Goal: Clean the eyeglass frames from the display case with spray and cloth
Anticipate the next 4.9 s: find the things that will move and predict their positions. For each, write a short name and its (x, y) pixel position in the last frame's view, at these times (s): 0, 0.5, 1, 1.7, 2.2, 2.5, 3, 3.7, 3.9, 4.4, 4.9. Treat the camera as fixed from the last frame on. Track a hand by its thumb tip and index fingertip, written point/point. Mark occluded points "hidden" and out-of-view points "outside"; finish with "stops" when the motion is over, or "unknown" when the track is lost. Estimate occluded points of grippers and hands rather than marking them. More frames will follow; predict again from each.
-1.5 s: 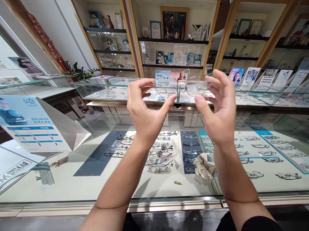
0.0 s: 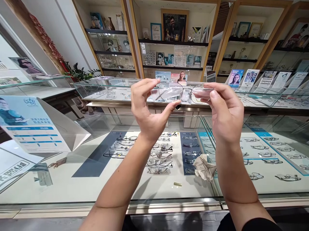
thin metal-rimmed eyeglasses with tag: (184, 92) (185, 93) (182, 93) (184, 103) (183, 96) (177, 97) (173, 102) (163, 137) stops
left hand: (182, 106)/(157, 80) (183, 106)/(159, 79) (181, 106)/(157, 77) (182, 113)/(171, 88) (180, 101)/(169, 96) (190, 106)/(184, 111) (176, 107)/(170, 108) (167, 142)/(164, 138) (167, 146)/(164, 140) (168, 142)/(164, 135) (165, 137)/(167, 133)
right hand: (213, 91)/(204, 87) (216, 91)/(202, 86) (209, 93)/(201, 87) (191, 102)/(191, 103) (188, 100)/(188, 104) (181, 104)/(178, 108) (180, 110)/(176, 108) (215, 109)/(207, 110) (216, 109)/(208, 111) unknown

